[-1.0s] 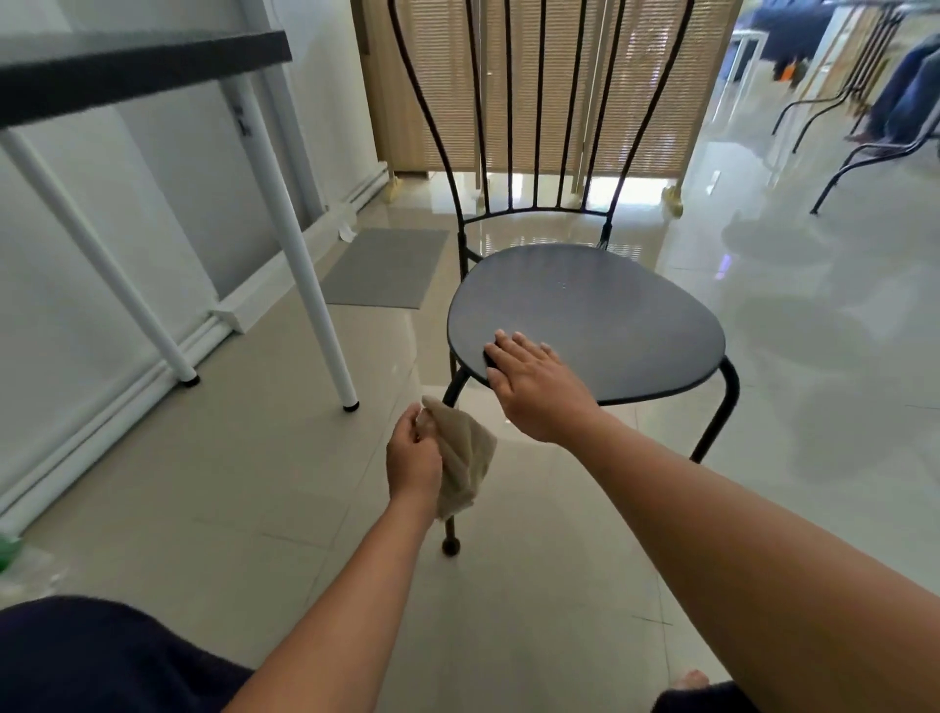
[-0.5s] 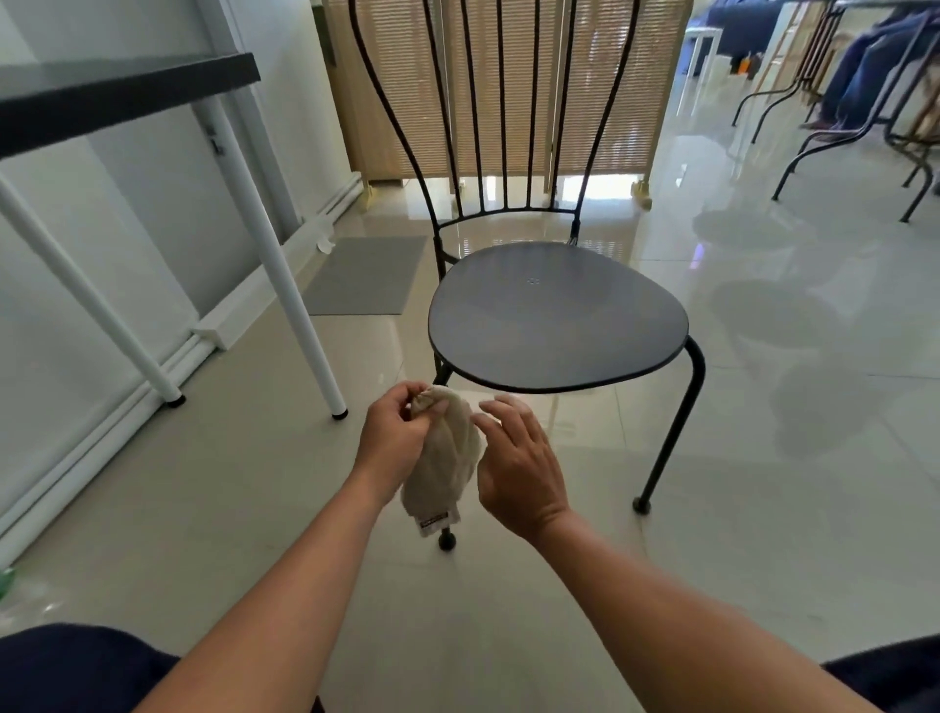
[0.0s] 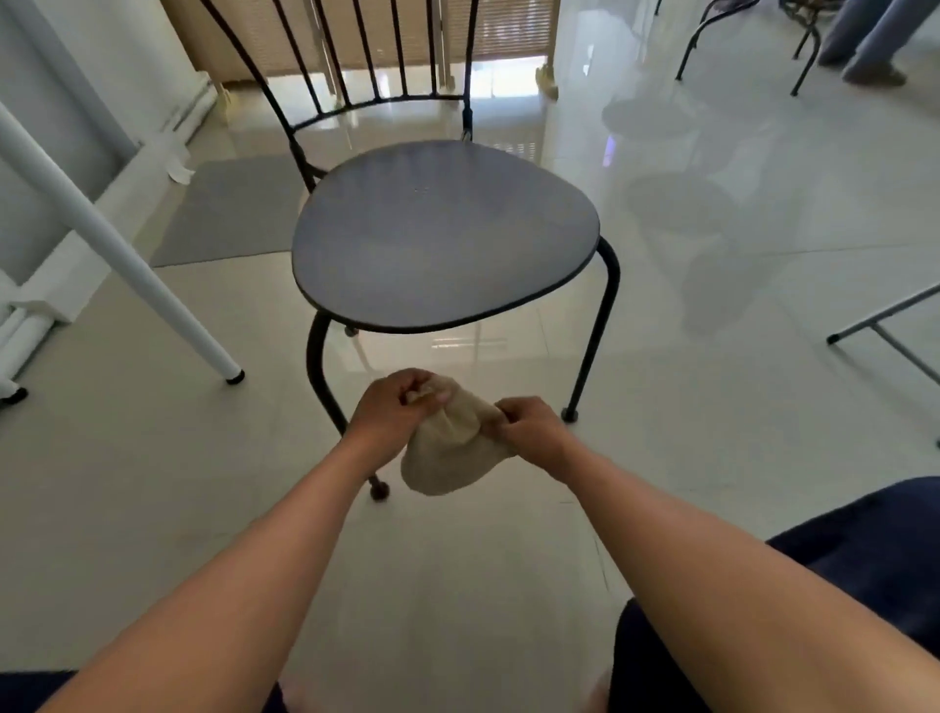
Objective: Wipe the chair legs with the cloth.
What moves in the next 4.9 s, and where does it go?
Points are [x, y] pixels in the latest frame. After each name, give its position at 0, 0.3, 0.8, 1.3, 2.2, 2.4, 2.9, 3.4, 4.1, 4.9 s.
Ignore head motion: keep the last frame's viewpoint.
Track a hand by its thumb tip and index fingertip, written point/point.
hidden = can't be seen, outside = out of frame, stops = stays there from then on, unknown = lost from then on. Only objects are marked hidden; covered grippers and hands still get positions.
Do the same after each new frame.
beige cloth with white tag: [452, 438] [518, 455] [581, 455] [567, 456] [538, 473] [489, 493] [388, 520] [402, 512] [320, 474] [449, 502]
left hand: [448, 393]/[442, 386] [508, 418]/[500, 418] [567, 460]/[561, 433] [564, 449]/[554, 416] [518, 471]/[518, 469] [468, 485]/[460, 499] [362, 505]/[351, 525] [373, 498]/[370, 519] [300, 448]/[289, 463] [424, 507]/[424, 491]
right hand: [489, 429]/[487, 438] [549, 449]/[543, 453] [606, 470]/[616, 441] [577, 444]/[583, 418] [546, 455]/[548, 436] [498, 483]/[492, 457] [408, 514]/[400, 484] [426, 504]/[417, 479] [333, 483]/[337, 454] [477, 513]/[465, 482]

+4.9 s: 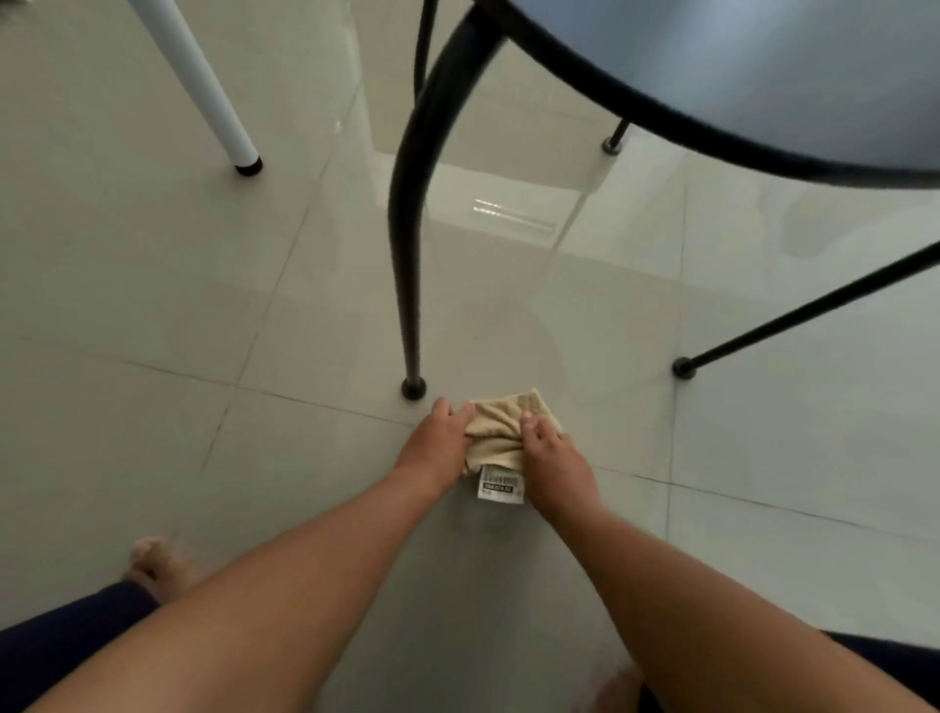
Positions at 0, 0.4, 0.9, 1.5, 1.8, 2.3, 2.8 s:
beige cloth with white tag: [499, 431] [514, 441] [574, 412] outside outside outside outside
left hand: [467, 428]/[470, 405] [473, 416]/[468, 396] [517, 413]/[541, 399] outside unknown
right hand: [533, 458]/[526, 412] [538, 425]/[549, 432] [626, 419]/[616, 419] outside outside outside outside

